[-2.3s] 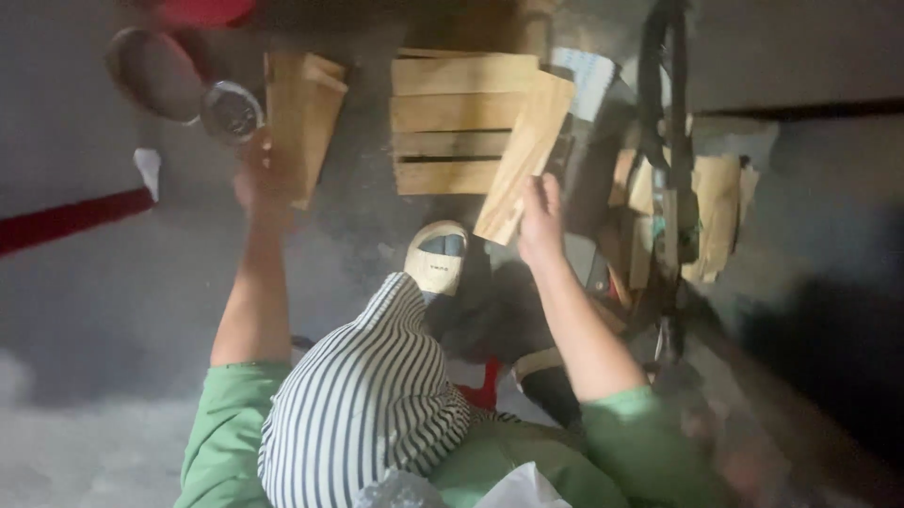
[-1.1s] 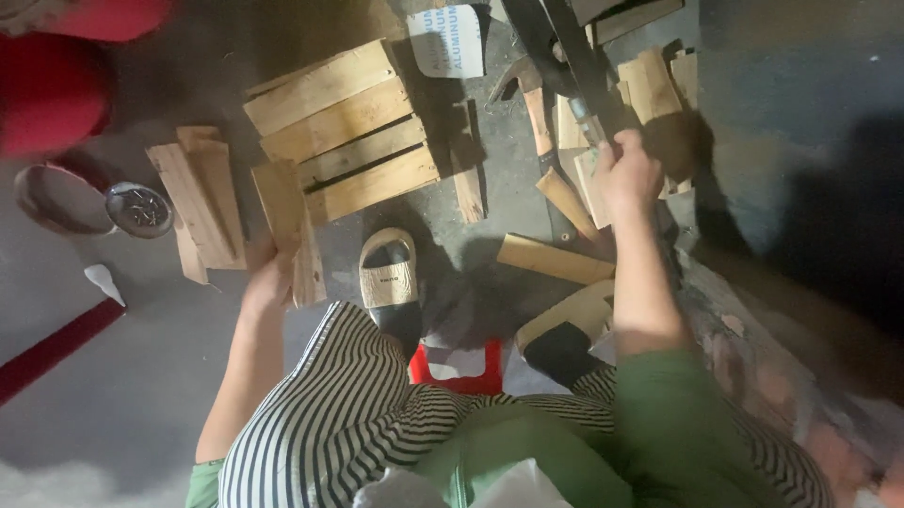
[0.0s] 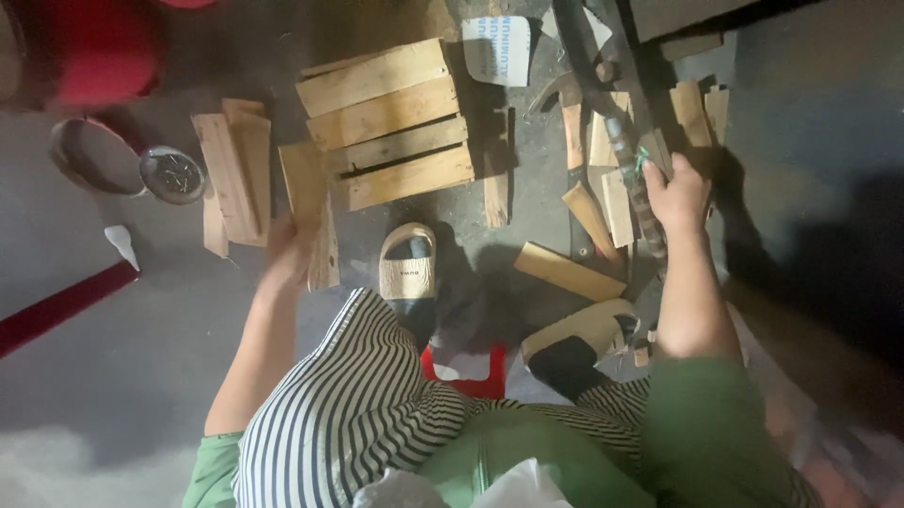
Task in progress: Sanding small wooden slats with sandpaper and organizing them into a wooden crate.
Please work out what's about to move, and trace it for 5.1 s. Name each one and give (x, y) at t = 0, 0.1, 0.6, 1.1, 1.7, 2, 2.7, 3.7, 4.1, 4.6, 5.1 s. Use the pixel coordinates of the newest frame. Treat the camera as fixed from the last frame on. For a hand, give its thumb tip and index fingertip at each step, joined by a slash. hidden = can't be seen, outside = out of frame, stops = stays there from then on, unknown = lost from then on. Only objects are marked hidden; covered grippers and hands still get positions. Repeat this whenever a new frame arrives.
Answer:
light wooden slat: (309, 212) (312, 211) (316, 215) (308, 233) (324, 226) (324, 228) (322, 221) (339, 176) (304, 189) (302, 194) (308, 199)
maroon sandpaper sheet with white backing: (496, 49) (496, 49) (496, 49) (509, 70) (543, 136) (545, 134) (533, 57) stops
hand saw with wooden handle: (633, 85) (632, 83) (621, 56) (621, 56) (621, 56) (621, 56) (621, 56) (621, 56) (621, 56) (631, 69) (642, 52)
left hand: (317, 223)/(308, 208) (316, 224)/(307, 208) (315, 224)/(304, 204) (306, 228)/(297, 217) (326, 226)/(318, 218) (329, 231)/(320, 221) (323, 228)/(317, 222) (337, 186)/(350, 169) (303, 203)/(307, 188) (304, 202)/(312, 194) (306, 203)/(302, 191)
right hand: (647, 163)/(674, 154) (644, 165)/(672, 156) (564, 147)/(583, 124) (495, 96)/(500, 70) (578, 140)/(587, 125) (581, 137)/(593, 123) (555, 126)/(562, 120) (450, 134)/(470, 114) (604, 154)/(607, 148) (633, 168)/(659, 151) (638, 158)/(662, 143)

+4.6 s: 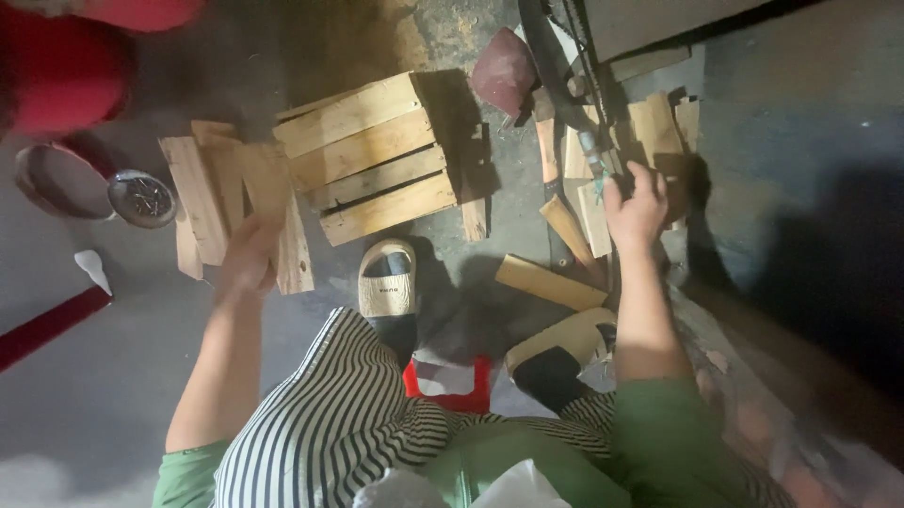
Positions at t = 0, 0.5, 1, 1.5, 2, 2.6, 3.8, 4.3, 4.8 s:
light wooden slat: (275, 214) (284, 217) (300, 218) (351, 146) (345, 132) (347, 137) (350, 132) (345, 132) (355, 127)
hand saw with wooden handle: (595, 87) (605, 71) (539, 114) (398, 170) (362, 176) (375, 189) (383, 188) (380, 189) (394, 183)
left hand: (276, 224)/(284, 216) (280, 224)/(276, 210) (285, 225)/(277, 214) (327, 159)/(320, 188) (328, 153)/(323, 128) (298, 227)/(270, 196) (290, 191)/(274, 170) (298, 184)/(268, 153) (368, 149)/(372, 97)
right hand: (608, 179)/(632, 162) (612, 168)/(635, 153) (567, 218)/(564, 203) (506, 264)/(510, 249) (492, 282)/(508, 258) (499, 284)/(518, 259) (499, 284)/(520, 262) (489, 288)/(515, 262) (498, 283)/(514, 266)

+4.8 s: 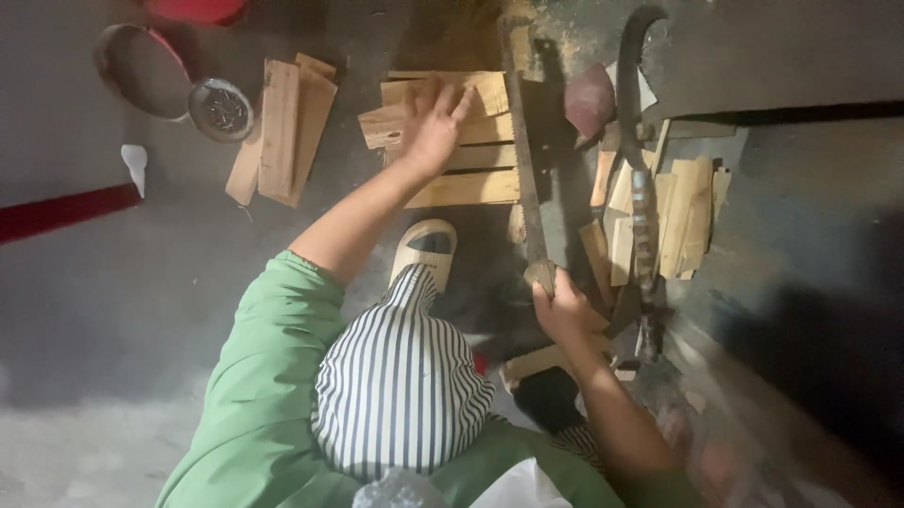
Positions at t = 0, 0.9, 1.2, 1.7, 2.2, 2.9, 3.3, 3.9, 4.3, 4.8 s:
hand saw with wooden handle: (523, 162) (515, 159) (512, 157) (504, 155) (510, 150) (524, 155) (523, 152) stops
left hand: (447, 134)/(471, 89) (455, 118)/(465, 97) (451, 122)/(468, 106) (454, 117)/(464, 75) (467, 119)/(479, 96) (468, 120)/(481, 97) (476, 122)/(482, 110) (465, 143)/(477, 125) (467, 128)/(486, 91) (471, 125)/(488, 90)
right hand: (539, 285)/(550, 275) (531, 290)/(552, 271) (530, 289)/(550, 269) (522, 286)/(535, 246) (529, 291)/(535, 248) (550, 280)/(556, 249) (546, 285)/(554, 253) (540, 287)/(549, 252) stops

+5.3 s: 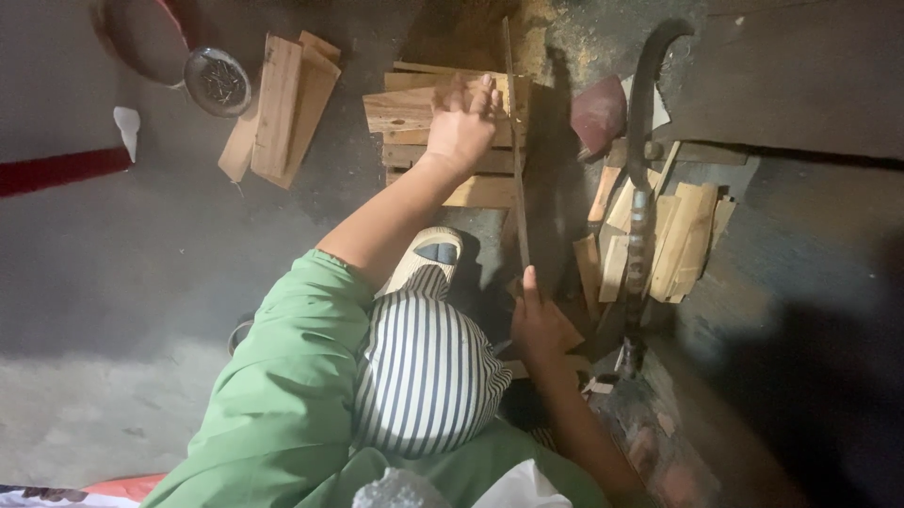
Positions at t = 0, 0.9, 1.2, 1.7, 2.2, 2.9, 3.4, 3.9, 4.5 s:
hand saw with wooden handle: (517, 164) (516, 161) (515, 138) (513, 150) (513, 131) (508, 142) (511, 125) stops
right hand: (518, 302)/(532, 270) (519, 301)/(531, 268) (521, 275)/(539, 286) (516, 286)/(531, 252) (514, 272)/(529, 237) (509, 276)/(523, 242) (512, 271)/(525, 236) stops

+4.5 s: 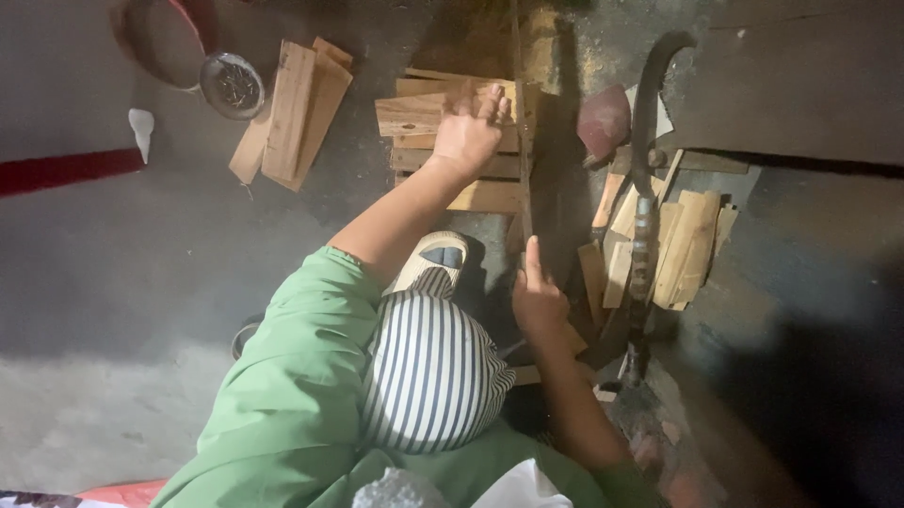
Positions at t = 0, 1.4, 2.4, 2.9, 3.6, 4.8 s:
light wooden slat: (449, 111) (448, 116) (448, 115) (447, 116) (446, 108) (485, 112)
hand saw with wooden handle: (523, 134) (521, 129) (521, 145) (520, 111) (526, 133) (580, 95)
left hand: (478, 131)/(505, 100) (475, 132)/(504, 99) (473, 135)/(503, 101) (478, 134)/(502, 100) (478, 137)/(501, 102) (499, 128)/(506, 85)
right hand: (519, 275)/(534, 241) (518, 272)/(533, 238) (516, 282)/(532, 250) (521, 254)/(531, 214) (523, 279)/(535, 239) (553, 213)/(577, 181)

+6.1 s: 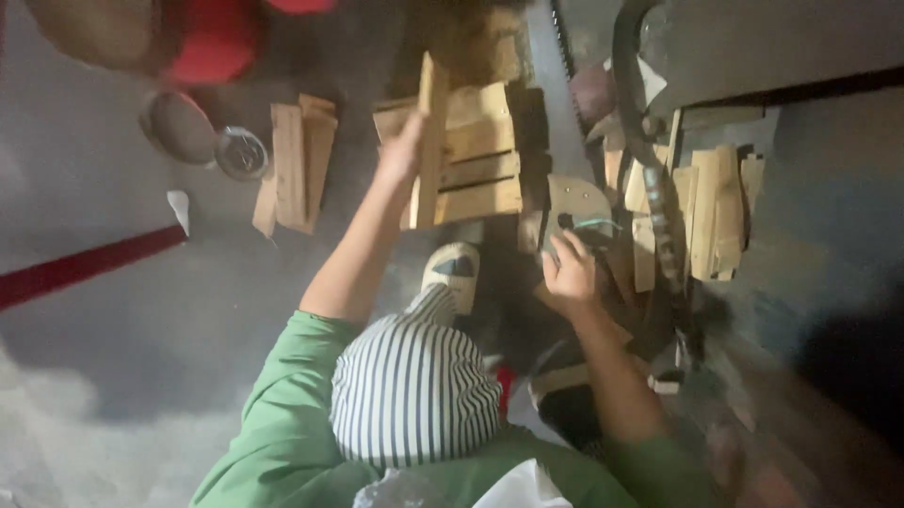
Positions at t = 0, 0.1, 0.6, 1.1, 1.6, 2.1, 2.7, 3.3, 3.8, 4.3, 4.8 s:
light wooden slat: (428, 141) (440, 157) (443, 156) (425, 165) (346, 167) (412, 169) (494, 145) (496, 200) (454, 190) (429, 181) (433, 187)
left hand: (441, 105)/(433, 108) (446, 125)/(442, 125) (445, 129)/(437, 133) (419, 136)/(415, 133) (331, 131)/(336, 136) (399, 154)/(398, 144) (447, 192)/(452, 157) (475, 190)/(492, 184) (457, 187)/(466, 178) (427, 177)/(444, 169) (423, 181)/(450, 170)
right hand: (541, 251)/(549, 234) (539, 251)/(548, 234) (541, 251)/(549, 235) (534, 235)/(537, 221) (520, 187)/(539, 162) (460, 228)/(486, 181) (491, 209)/(499, 196) (523, 252)/(482, 255) (535, 246)/(536, 241) (562, 225)/(569, 217) (560, 229)/(567, 223)

